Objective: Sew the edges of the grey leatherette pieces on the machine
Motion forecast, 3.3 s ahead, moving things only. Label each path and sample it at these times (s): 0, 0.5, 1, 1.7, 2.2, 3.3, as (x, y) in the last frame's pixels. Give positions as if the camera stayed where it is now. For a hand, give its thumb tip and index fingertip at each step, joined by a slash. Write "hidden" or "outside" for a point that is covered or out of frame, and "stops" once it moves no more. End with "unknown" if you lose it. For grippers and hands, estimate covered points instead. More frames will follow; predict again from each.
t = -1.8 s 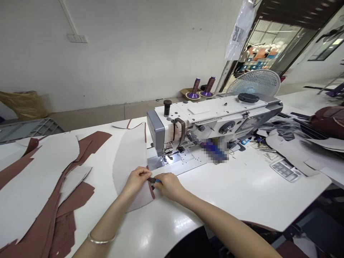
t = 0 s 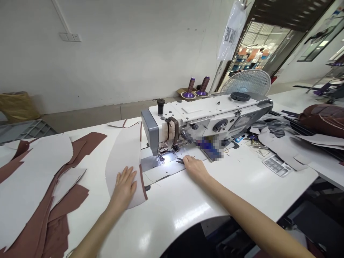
curved grey leatherette piece with brown trim: (125, 161) (121, 157) (130, 158) (141, 157) (140, 159) (141, 162)
blue thread snips: (181, 161) (216, 174) (214, 173) stops
left hand: (134, 181)/(137, 173) (130, 176)/(132, 169) (142, 178)/(145, 171) (156, 169)/(163, 163) stops
right hand: (188, 163)/(185, 163) (195, 181)/(196, 173) (156, 189)/(148, 184) (170, 180)/(164, 176) stops

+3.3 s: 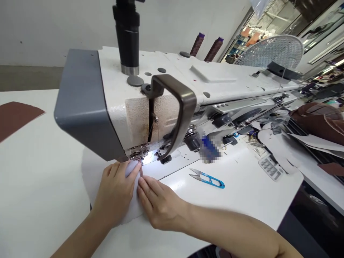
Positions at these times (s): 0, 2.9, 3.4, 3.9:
curved grey leatherette piece with brown trim: (97, 168) (114, 176) (114, 170) (127, 170)
right hand: (146, 200)/(138, 189) (145, 188)/(139, 180) (142, 181)/(137, 172) (147, 184)/(140, 176)

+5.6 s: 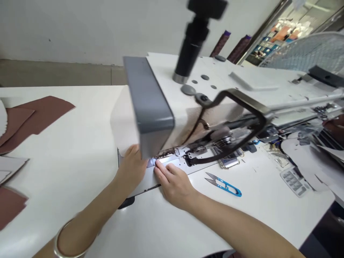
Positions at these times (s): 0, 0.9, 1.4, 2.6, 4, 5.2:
curved grey leatherette piece with brown trim: (125, 125) (124, 121) (123, 122) (117, 119) (100, 116) (116, 121)
blue thread snips: (224, 186) (224, 186) (224, 186) (212, 179) (138, 131) hidden
right hand: (164, 178)/(155, 170) (158, 175)/(144, 168) (159, 176)/(148, 170) (221, 194)/(213, 181) (133, 141)/(137, 136) unknown

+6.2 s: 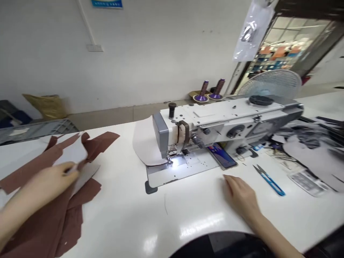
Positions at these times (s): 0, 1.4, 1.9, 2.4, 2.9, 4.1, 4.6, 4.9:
long grey leatherette piece: hidden (126, 172) (127, 170) (127, 169) (127, 168) (131, 149) (135, 144) (136, 143)
right hand: (225, 182)/(221, 178) (177, 176)/(173, 170) (176, 174)/(172, 170) (175, 172)/(172, 169) (177, 174)/(173, 172) stops

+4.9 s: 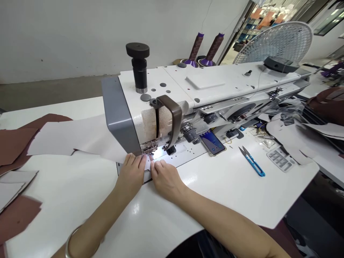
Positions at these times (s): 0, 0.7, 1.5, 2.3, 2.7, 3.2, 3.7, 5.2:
long grey leatherette piece: (87, 136) (84, 133) (85, 137) (85, 162) (84, 162) (84, 162) (82, 161) (75, 151)
left hand: (141, 165)/(146, 156) (142, 167)/(148, 158) (140, 163)/(144, 156) (138, 170)/(148, 161) (138, 171)/(148, 164) (136, 169)/(146, 160) (136, 164)/(146, 157) (88, 170)/(107, 157)

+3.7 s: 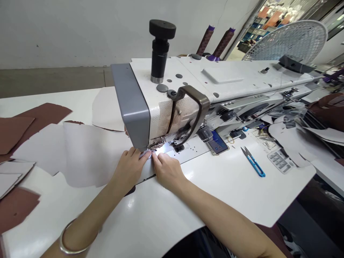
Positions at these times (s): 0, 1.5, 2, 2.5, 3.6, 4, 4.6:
long grey leatherette piece: (83, 153) (77, 143) (64, 171) (145, 219) (148, 216) (145, 216) (147, 219)
left hand: (138, 160)/(149, 153) (89, 164)/(109, 151) unknown
right hand: (157, 162)/(153, 153) (161, 164)/(155, 162) (157, 162)/(155, 162) (160, 166)/(157, 166) (158, 166)/(153, 160) stops

